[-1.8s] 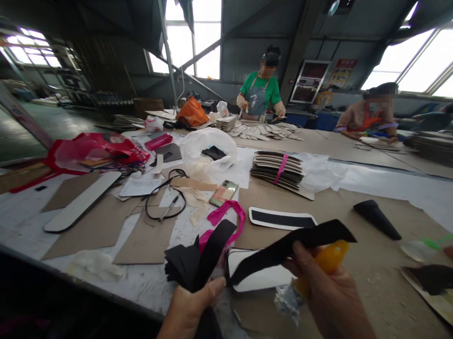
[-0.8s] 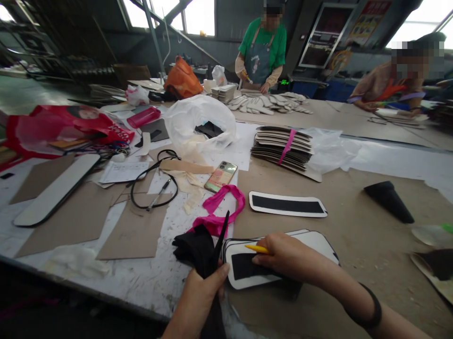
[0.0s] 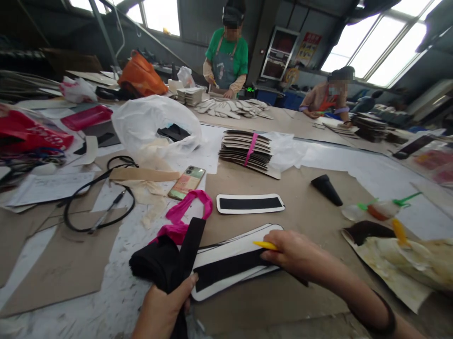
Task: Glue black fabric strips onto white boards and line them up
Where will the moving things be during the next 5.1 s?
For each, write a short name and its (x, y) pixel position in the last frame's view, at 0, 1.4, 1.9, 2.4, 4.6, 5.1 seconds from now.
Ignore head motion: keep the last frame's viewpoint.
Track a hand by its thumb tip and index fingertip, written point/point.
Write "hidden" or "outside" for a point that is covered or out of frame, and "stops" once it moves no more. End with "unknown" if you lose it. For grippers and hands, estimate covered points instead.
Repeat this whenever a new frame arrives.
yellow-handled glue brush: (269, 246) (298, 235) (319, 254) (316, 269) (302, 186) (290, 244)
bundle of black fabric strips: (167, 264) hidden (163, 267) (146, 284) hidden (171, 251)
black fabric strip: (241, 264) (241, 260) (251, 257) (242, 264) (252, 203) (252, 203)
white rounded board: (239, 264) (242, 261) (251, 259) (242, 267) (252, 204) (252, 204)
right hand: (259, 258)/(263, 260) (296, 232)/(295, 243) (289, 238)/(300, 252) (283, 254)/(293, 267) (288, 184)/(294, 191) (293, 221)/(271, 234)

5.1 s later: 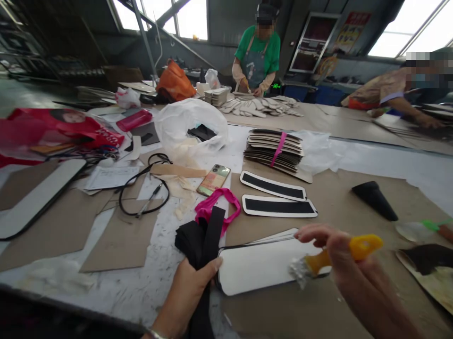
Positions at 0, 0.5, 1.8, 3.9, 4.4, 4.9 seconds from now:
yellow-handled glue brush: (333, 256) (274, 273) (354, 269) hidden hidden (333, 281)
bundle of black fabric strips: (200, 243) (203, 245) (202, 244) hidden hidden (185, 270)
right hand: (339, 232)/(306, 242) (263, 261)/(266, 271) (341, 259)/(338, 260) unknown

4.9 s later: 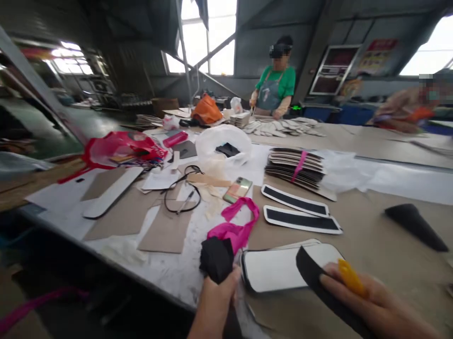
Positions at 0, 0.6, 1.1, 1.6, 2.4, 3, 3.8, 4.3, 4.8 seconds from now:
yellow-handled glue brush: (352, 280) (276, 262) (305, 234) (278, 239) (269, 253) (270, 256) (269, 255) (268, 253) (325, 261)
bundle of black fabric strips: (217, 258) (222, 256) (222, 252) (222, 252) (222, 250) (222, 248) (222, 248) (225, 246) (226, 245)
black fabric strip: (327, 290) (296, 284) (294, 248) (268, 249) (281, 272) (279, 271) (277, 272) (280, 273) (285, 271)
left hand: (243, 264)/(238, 275) (249, 272)/(242, 273) stops
right hand: (320, 279)/(327, 293) (271, 267)/(277, 275) (280, 235)/(290, 250) (268, 222)/(270, 240) (262, 262)/(272, 271) (264, 258)/(271, 269) (267, 257)/(270, 267) (268, 257)/(270, 268) (318, 266)/(319, 271)

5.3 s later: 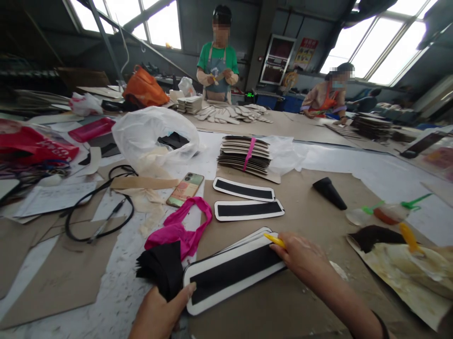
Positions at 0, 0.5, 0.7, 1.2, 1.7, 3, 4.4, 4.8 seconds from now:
yellow-handled glue brush: (277, 242) (295, 243) (299, 246) (314, 249) (312, 270) (295, 260) (298, 269) (295, 270)
bundle of black fabric strips: (162, 268) (161, 268) (163, 268) (155, 271) (126, 289) (138, 261) (136, 275) (140, 272)
black fabric strip: (236, 270) (239, 268) (240, 267) (246, 268) (234, 278) (224, 268) (225, 276) (218, 278)
white rounded board: (236, 271) (239, 271) (240, 270) (250, 265) (240, 274) (229, 267) (228, 274) (218, 280)
left hand: (193, 281)/(186, 287) (195, 280)/(187, 285) (195, 281)/(187, 286) (182, 282)/(180, 278) (161, 286)/(157, 279) (161, 258)/(168, 253) (158, 265)/(166, 254) (167, 269)/(161, 257)
right hand: (276, 245)/(280, 249) (291, 242)/(289, 249) (290, 243)/(288, 250) (286, 244)/(293, 249) (281, 258)/(287, 260) (270, 252)/(278, 269) (271, 259)/(277, 279) (271, 256)/(280, 278)

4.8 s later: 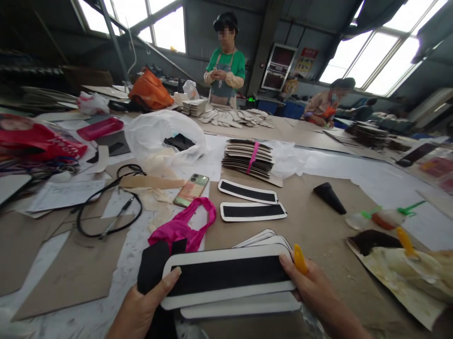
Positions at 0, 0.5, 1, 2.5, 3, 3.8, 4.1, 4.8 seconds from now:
yellow-handled glue brush: (302, 268) (305, 262) (301, 242) (259, 291) (310, 280) (259, 316) (258, 308) (316, 275)
bundle of black fabric strips: (156, 266) (162, 263) (156, 258) (182, 269) stops
black fabric strip: (229, 274) (236, 272) (242, 253) (239, 231) stops
white rounded board: (229, 276) (236, 272) (243, 253) (239, 232) stops
white rounded board: (241, 305) (241, 305) (241, 305) (245, 288) (243, 285) (246, 285) (243, 280) (242, 283)
left hand: (181, 264)/(173, 253) (178, 266)/(181, 257) (170, 247)/(180, 268) (199, 284)/(194, 300) (199, 284)/(190, 312) stops
right hand: (279, 254)/(287, 276) (280, 252)/(285, 277) (281, 234)/(289, 259) (247, 283)/(250, 291) (298, 274)/(295, 270) (245, 309)/(239, 310) (240, 297)/(239, 302) (300, 266)/(300, 264)

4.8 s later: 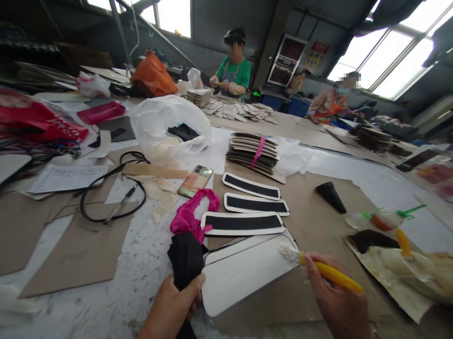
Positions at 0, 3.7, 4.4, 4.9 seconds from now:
yellow-handled glue brush: (320, 268) (268, 288) (217, 261) (211, 264)
bundle of black fabric strips: (186, 258) (173, 280) (178, 267) (178, 265)
black fabric strip: hidden (264, 312) (235, 290) (239, 291)
left hand: (205, 271)/(197, 296) (204, 290)/(200, 294) (199, 282)/(198, 293) (199, 283)/(200, 292)
right hand: (304, 259)/(304, 258) (247, 293)/(254, 306) (216, 269)/(219, 272) (215, 271)/(218, 273)

